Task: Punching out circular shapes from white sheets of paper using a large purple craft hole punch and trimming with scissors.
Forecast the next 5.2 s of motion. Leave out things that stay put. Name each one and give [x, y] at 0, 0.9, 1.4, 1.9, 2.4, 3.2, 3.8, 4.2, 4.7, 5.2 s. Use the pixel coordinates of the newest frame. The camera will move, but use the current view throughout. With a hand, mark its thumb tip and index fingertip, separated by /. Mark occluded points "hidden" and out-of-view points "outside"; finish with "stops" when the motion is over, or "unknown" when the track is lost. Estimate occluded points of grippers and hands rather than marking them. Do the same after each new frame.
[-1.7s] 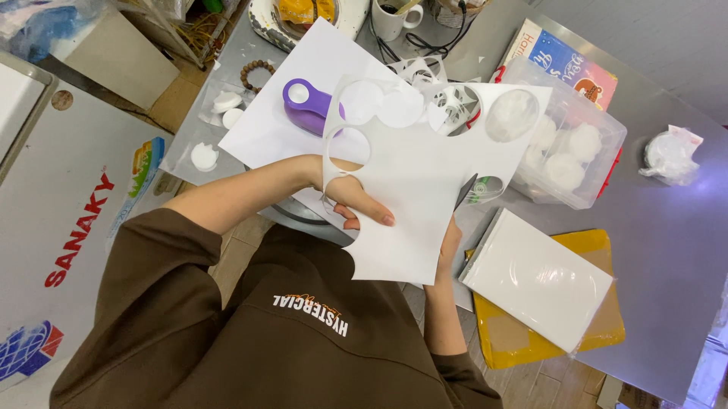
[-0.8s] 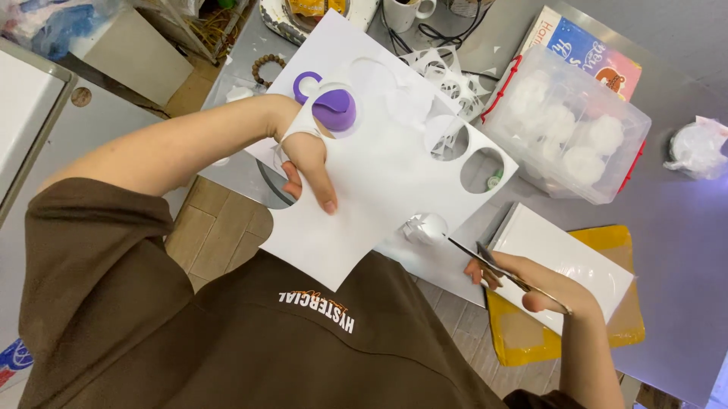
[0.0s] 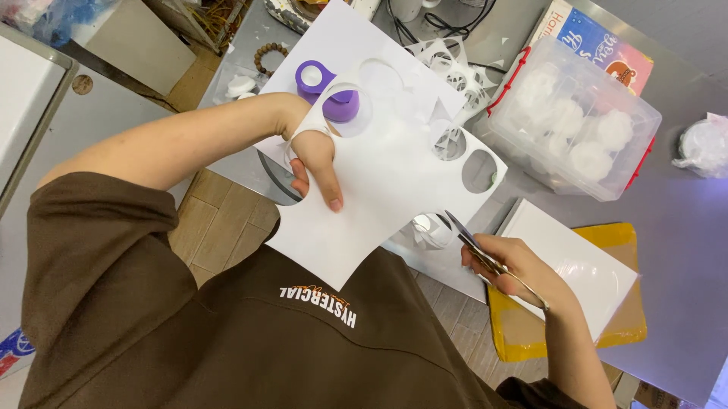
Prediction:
white paper sheet being trimmed: [378, 180] [382, 184] [384, 185] [384, 186] [399, 138] [407, 194] [403, 195] [404, 195] [409, 200] [400, 209]
gold-handled scissors: [487, 259] [475, 254] [477, 254] [470, 256] [497, 269] [454, 243] [448, 232] [448, 232] [480, 227] [538, 213]
left hand: [339, 210]/[378, 199] [341, 215]/[380, 207] [341, 217]/[380, 206] [339, 219]/[381, 208] [373, 196]/[348, 195] [377, 238]/[347, 232] [379, 244]/[341, 239] [377, 243]/[340, 236] [382, 242]/[356, 247] [360, 237]/[364, 232]
right hand: [508, 284]/[473, 268] [500, 283]/[469, 259] [532, 276]/[449, 265] [493, 282]/[466, 269] [540, 307]/[472, 272] [452, 275]/[434, 204] [467, 271]/[425, 203] [467, 273]/[424, 208] [443, 232]/[456, 211] [482, 222]/[526, 194]

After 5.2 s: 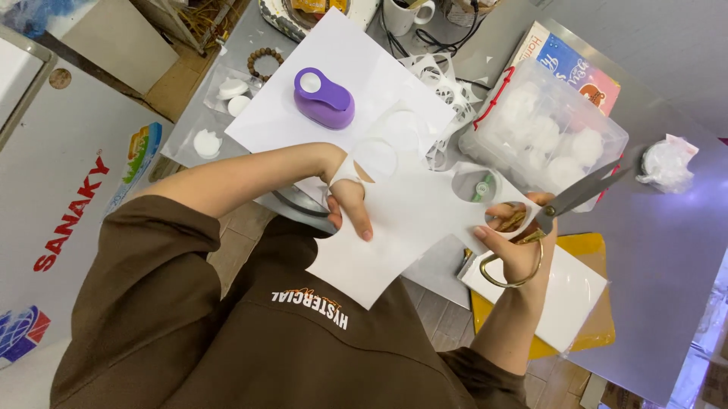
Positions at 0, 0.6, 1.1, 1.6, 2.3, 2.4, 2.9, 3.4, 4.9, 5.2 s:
white paper sheet being trimmed: [407, 214] [436, 167] [409, 131] [388, 105] [380, 105] [378, 103] [372, 93] [371, 99] [403, 133] [407, 144]
gold-handled scissors: [537, 223] [514, 227] [493, 228] [446, 233] [442, 225] [441, 226] [435, 226] [434, 224] [455, 220] [471, 211]
left hand: [369, 240]/[370, 235] [383, 173]/[406, 149] [449, 165]/[454, 173] [452, 140]/[450, 147] [443, 138]/[450, 142] [442, 138]/[450, 143] [438, 132]/[449, 134] [440, 136]/[448, 145] [451, 185]/[453, 184] [452, 201]/[443, 210]
right hand: [484, 229]/[525, 204] [477, 207]/[508, 200] [477, 209]/[499, 208] [454, 272]/[423, 215] [451, 267]/[423, 212] [447, 262]/[421, 214] [442, 261]/[418, 210] [438, 249]/[415, 224] [467, 238]/[435, 191] [485, 239]/[446, 183]

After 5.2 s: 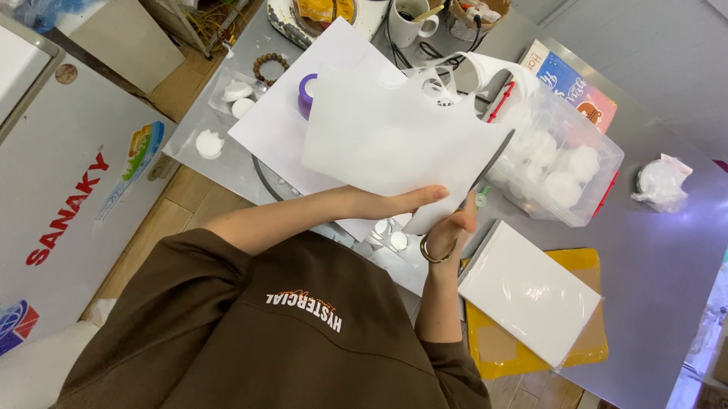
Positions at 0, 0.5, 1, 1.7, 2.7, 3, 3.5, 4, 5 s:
white paper sheet being trimmed: [400, 139] [391, 107] [396, 135] [394, 137] [398, 158] [401, 154] [411, 160] [424, 156] [423, 184]
gold-handled scissors: [461, 207] [445, 227] [468, 227] [459, 236] [449, 237] stops
left hand: [442, 195]/[434, 205] [410, 175]/[402, 180] [383, 203]/[385, 198] [380, 203]/[379, 200] [374, 224]/[369, 219] [376, 220]/[376, 215] [384, 204]/[414, 174] [412, 177]/[411, 158] [411, 207]/[416, 185]
right hand: [474, 233]/[438, 180] [461, 253]/[423, 224] [488, 255]/[447, 230] [474, 266]/[439, 238] [473, 268]/[420, 236] [448, 247]/[423, 218] [438, 236]/[423, 215] [436, 239]/[427, 210] [447, 242]/[432, 205]

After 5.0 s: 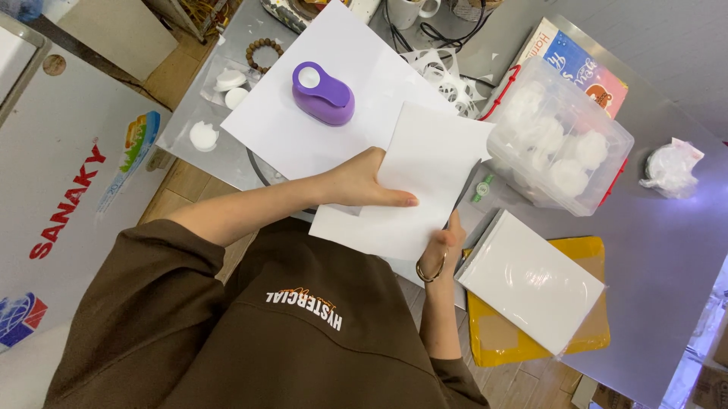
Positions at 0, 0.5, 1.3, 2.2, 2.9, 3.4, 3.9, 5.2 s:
white paper sheet being trimmed: [423, 180] [422, 205] [384, 159] [441, 159] [369, 143] [375, 123] [382, 111] [427, 136]
purple craft hole punch: [322, 94] [322, 94] [322, 94] [339, 116] [320, 113] [321, 102] [330, 86] [295, 93]
left hand: [411, 204]/[416, 179] [406, 222]/[411, 199] [396, 169]/[397, 153] [340, 121]/[358, 90] [336, 128]/[323, 94] [337, 124]/[313, 100] [337, 117]/[316, 94] [291, 82]/[281, 67]
right hand: [448, 240]/[433, 199] [458, 244]/[440, 195] [432, 225]/[455, 209] [420, 164]/[420, 158] [362, 160]/[366, 159] [361, 154]/[364, 154] [364, 153]/[365, 152] [411, 159]/[412, 158]

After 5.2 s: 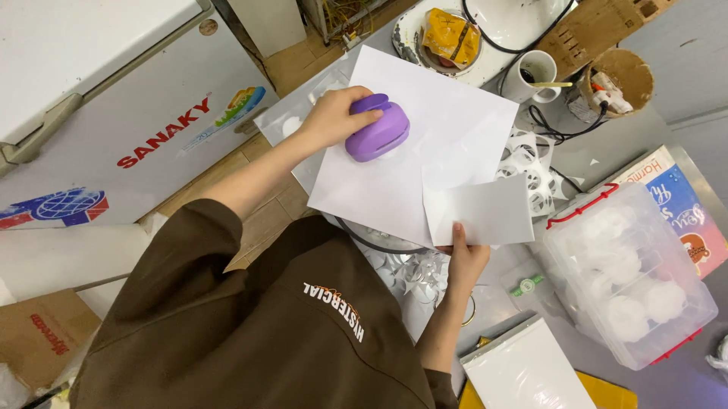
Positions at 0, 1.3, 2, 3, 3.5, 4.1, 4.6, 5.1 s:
white paper sheet being trimmed: [480, 212] [439, 209] stops
purple craft hole punch: [377, 128] [436, 194] [460, 242] [417, 113] [429, 124] stops
white punched paper circles: hidden hidden hidden [456, 244] [452, 251] [415, 227] [378, 194] [363, 186]
left hand: [378, 115]/[375, 99] [426, 173]/[433, 162] [447, 256]/[470, 218] [427, 116]/[414, 91] [443, 257]/[466, 238] [381, 234]/[382, 211] [340, 165]/[338, 153] [291, 116]/[306, 115]
right hand: [459, 222]/[460, 221] [511, 234]/[487, 189] [498, 248]/[487, 213] [480, 254]/[494, 210] [465, 257]/[477, 218] [437, 216]/[421, 185] [377, 159]/[371, 137] [339, 145]/[351, 135]

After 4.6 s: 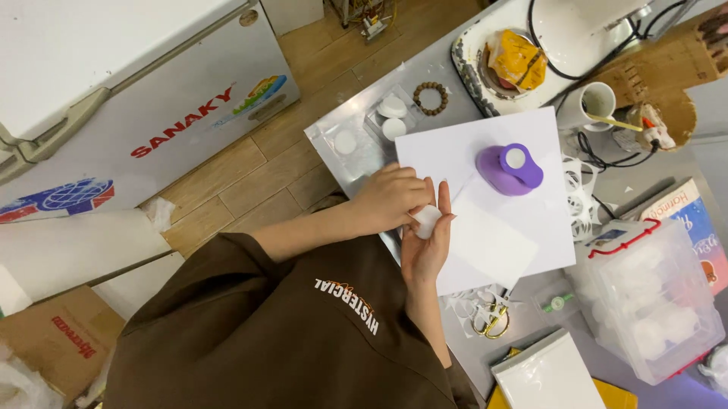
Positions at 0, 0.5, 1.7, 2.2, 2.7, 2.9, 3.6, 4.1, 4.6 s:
white paper sheet being trimmed: [491, 241] [491, 241] [491, 241] [491, 241] [476, 238] [472, 239] [483, 264] [482, 277] [479, 300]
white punched paper circles: [427, 222] [406, 206] [418, 212] [387, 105] [376, 110] stops
left hand: [416, 214]/[418, 206] [336, 129]/[352, 128] [416, 195]/[425, 192] [391, 106]/[390, 107] [433, 194]/[435, 180] [436, 209]/[441, 190] [463, 243]/[467, 234] [496, 250]/[497, 233] [529, 232]/[537, 230]
right hand: [458, 214]/[444, 182] [412, 189]/[414, 170] [457, 217]/[428, 187] [459, 242]/[458, 230] [498, 261]/[523, 271] [495, 261]/[506, 261] [497, 299]/[505, 292] [507, 310]/[504, 300] [503, 339]/[501, 328]

